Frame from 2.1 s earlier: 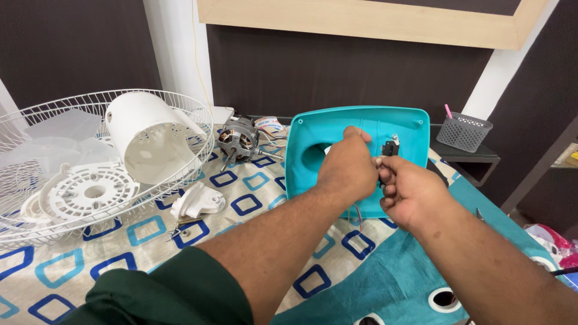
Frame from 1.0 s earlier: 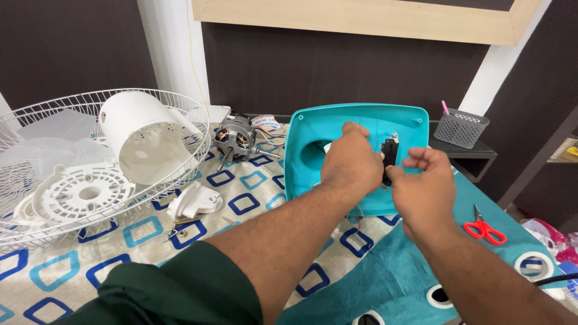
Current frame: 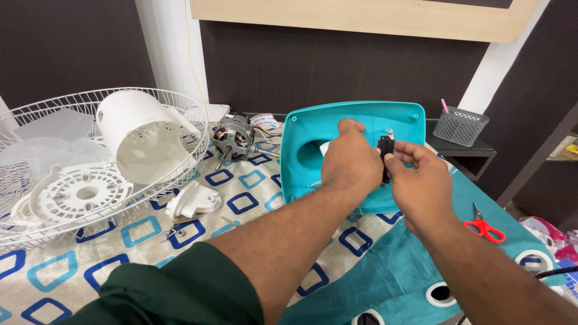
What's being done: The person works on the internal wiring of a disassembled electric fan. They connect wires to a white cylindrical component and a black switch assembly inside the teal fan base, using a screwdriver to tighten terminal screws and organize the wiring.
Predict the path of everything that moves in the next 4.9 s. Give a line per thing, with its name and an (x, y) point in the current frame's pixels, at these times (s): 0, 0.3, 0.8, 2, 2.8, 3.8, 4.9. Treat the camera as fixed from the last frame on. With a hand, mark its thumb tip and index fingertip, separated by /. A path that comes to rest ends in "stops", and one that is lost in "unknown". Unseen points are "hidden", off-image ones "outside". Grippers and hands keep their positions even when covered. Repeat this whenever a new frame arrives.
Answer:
thin fan wires: (359, 211) (356, 215) (353, 215) (354, 207) (347, 193) (369, 184) (377, 170)
left hand: (377, 152)/(354, 129) (376, 156)/(355, 129) (377, 155)/(362, 132) (373, 170)/(382, 156) (325, 191)/(327, 182) (362, 184)/(362, 182) (371, 179)/(374, 171)
right hand: (385, 156)/(388, 144) (381, 150)/(387, 144) (380, 152)/(389, 153) (381, 151)/(389, 152) (369, 199)/(362, 205) (375, 189)/(373, 197) (381, 168)/(378, 168)

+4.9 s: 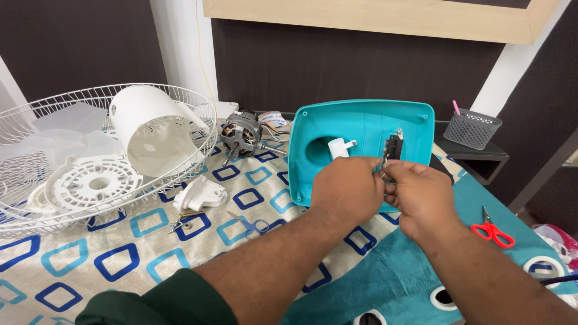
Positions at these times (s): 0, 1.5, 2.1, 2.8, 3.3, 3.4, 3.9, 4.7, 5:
thin fan wires: (383, 169) (385, 180) (370, 188) (385, 181) (383, 176) (383, 177) (382, 176) (384, 161) (384, 160)
left hand: (377, 178)/(379, 170) (375, 155)/(369, 134) (368, 164)/(369, 184) (368, 161)/(369, 133) (373, 160)/(374, 136) (373, 160)/(374, 137) (372, 160)/(373, 136) (373, 163)/(375, 134) (376, 162)/(373, 134)
right hand: (387, 167)/(384, 167) (385, 166)/(381, 168) (372, 174)/(369, 179) (393, 162)/(391, 166) (393, 164)/(393, 166) (392, 164)/(393, 165) stops

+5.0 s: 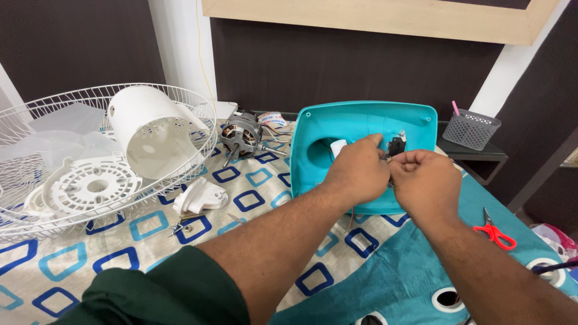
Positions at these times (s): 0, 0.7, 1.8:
thin fan wires: (387, 162) (352, 211) (351, 213)
left hand: (379, 163)/(376, 135) (377, 161)/(368, 138) (377, 164)/(370, 145)

